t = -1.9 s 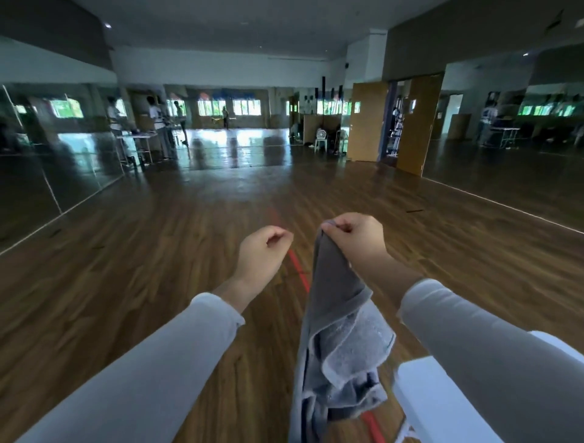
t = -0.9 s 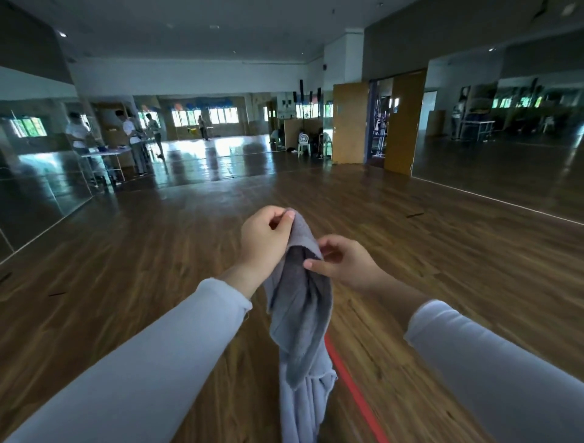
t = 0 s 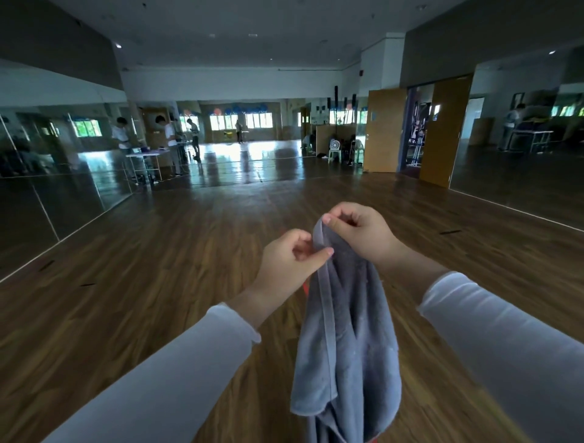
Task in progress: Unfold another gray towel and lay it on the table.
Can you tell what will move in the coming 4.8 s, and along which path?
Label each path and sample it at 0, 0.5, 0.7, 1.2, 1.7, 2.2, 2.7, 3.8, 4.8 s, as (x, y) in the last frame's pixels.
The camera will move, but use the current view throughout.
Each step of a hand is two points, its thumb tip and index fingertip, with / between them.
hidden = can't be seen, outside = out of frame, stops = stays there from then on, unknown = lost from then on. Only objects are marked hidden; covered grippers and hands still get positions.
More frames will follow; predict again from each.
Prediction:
gray towel: (349, 338) (342, 319) (340, 306) (336, 281) (383, 264) (425, 243) (486, 249) outside hidden
left hand: (329, 251)/(317, 248) (306, 216)/(310, 223) (296, 190)/(299, 200) (305, 165)/(284, 176) (314, 149)/(307, 166) (378, 123)/(374, 128) (457, 116)/(443, 127) unknown
right hand: (324, 217)/(328, 228) (334, 227)/(346, 229) (358, 218)/(377, 225) (420, 171)/(423, 179) (495, 146)/(484, 153) (560, 141)/(550, 135) outside unknown

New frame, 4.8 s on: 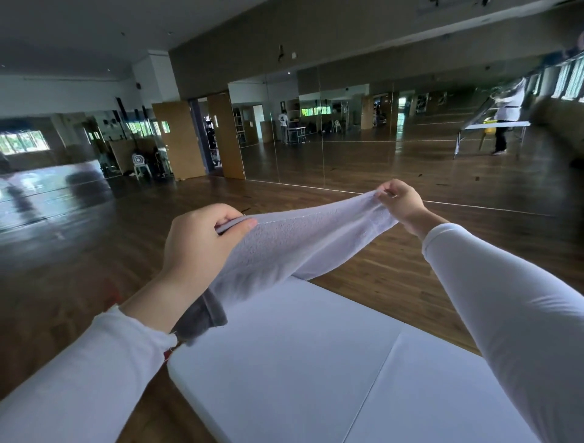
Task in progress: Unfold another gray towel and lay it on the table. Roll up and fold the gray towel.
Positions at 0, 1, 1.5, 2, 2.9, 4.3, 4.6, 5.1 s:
gray towel: (292, 247) outside outside outside outside outside outside (582, 429)
left hand: (252, 219)/(247, 218) outside outside outside outside outside outside outside
right hand: (379, 191)/(377, 194) outside outside outside outside outside outside outside

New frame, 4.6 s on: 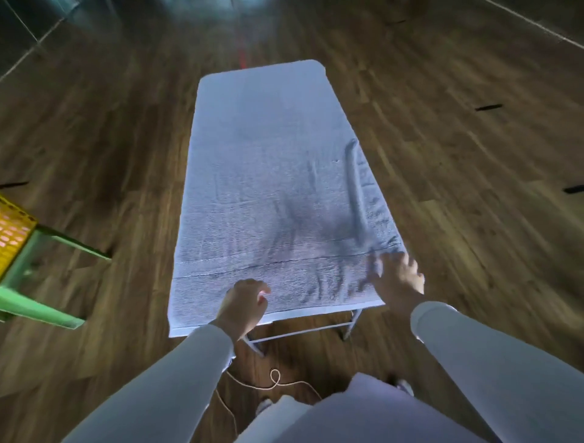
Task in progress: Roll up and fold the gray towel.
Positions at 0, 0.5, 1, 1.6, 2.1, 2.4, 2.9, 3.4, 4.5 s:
gray towel: (274, 187) (320, 180) (327, 176) (322, 175) (315, 179) (296, 184) (273, 187) (273, 187) (290, 184)
left hand: (262, 296)/(269, 290) (387, 285)/(377, 273) (394, 278)/(380, 275) (398, 288)/(390, 275) (372, 289)/(371, 281) (302, 309)/(295, 296) (229, 324)/(232, 318) (236, 309)/(232, 314) (313, 301)/(313, 291)
right hand: (374, 270)/(383, 258) (430, 278)/(439, 285) (429, 267)/(429, 261) (420, 284)/(418, 269) (409, 280)/(404, 265) (365, 307)/(356, 292) (356, 317)/(344, 283) (361, 294)/(356, 290) (440, 288)/(427, 289)

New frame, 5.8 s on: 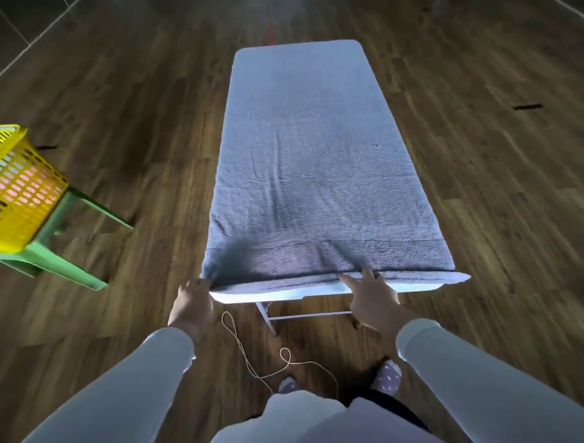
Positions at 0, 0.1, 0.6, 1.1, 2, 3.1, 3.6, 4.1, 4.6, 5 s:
gray towel: (312, 164) (310, 164) (306, 168) (314, 162) (321, 153) (321, 153) (309, 157) (310, 156) (314, 146) (316, 143)
left hand: (202, 297)/(206, 287) (197, 291)/(203, 284) (268, 299)/(270, 283) (257, 268)/(261, 260) (330, 270)/(330, 262) (248, 284)/(253, 261) (209, 268)/(212, 265) (262, 282)/(265, 263) (257, 255)/(263, 247) (331, 261)/(328, 245)
right hand: (360, 297)/(340, 270) (361, 300)/(341, 270) (362, 295)/(348, 274) (363, 267)/(362, 267) (459, 278)/(446, 270) (363, 280)/(343, 260) (359, 285)/(341, 265) (393, 281)/(388, 263) (389, 245)/(389, 241) (403, 263)/(396, 248)

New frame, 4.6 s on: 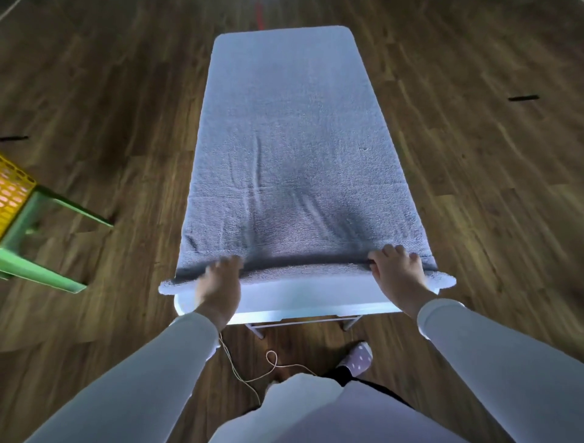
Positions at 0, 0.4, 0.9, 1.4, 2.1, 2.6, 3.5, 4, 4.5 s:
gray towel: (294, 155) (296, 151) (302, 150) (310, 148) (301, 151) (285, 154) (293, 144) (295, 140) (296, 139)
left hand: (231, 276)/(237, 267) (311, 283)/(309, 263) (313, 276)/(308, 266) (317, 269)/(308, 265) (223, 294)/(222, 276) (170, 271)/(170, 281) (218, 263)/(221, 249) (222, 259)/(223, 248) (242, 254)/(234, 254)
right hand: (374, 264)/(374, 258) (388, 283)/(381, 266) (464, 265)/(448, 272) (442, 253)/(438, 246) (344, 289)/(334, 266) (330, 287)/(329, 263) (402, 253)/(402, 243) (399, 250)/(391, 236) (388, 249)/(389, 242)

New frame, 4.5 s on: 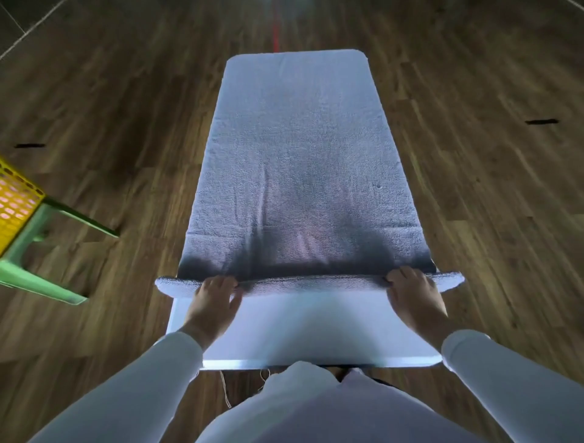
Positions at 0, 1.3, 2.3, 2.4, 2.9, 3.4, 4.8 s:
left hand: (239, 293)/(231, 292) (232, 267)/(231, 266) (234, 274)/(233, 262) (234, 271)/(231, 269) (229, 274)/(232, 265) (244, 278)/(238, 269) (242, 263)/(239, 252)
right hand: (396, 295)/(397, 287) (398, 273)/(398, 262) (387, 270)/(382, 258) (383, 266)/(383, 265) (389, 269)/(385, 262) (386, 272)/(388, 263) (384, 257)/(383, 247)

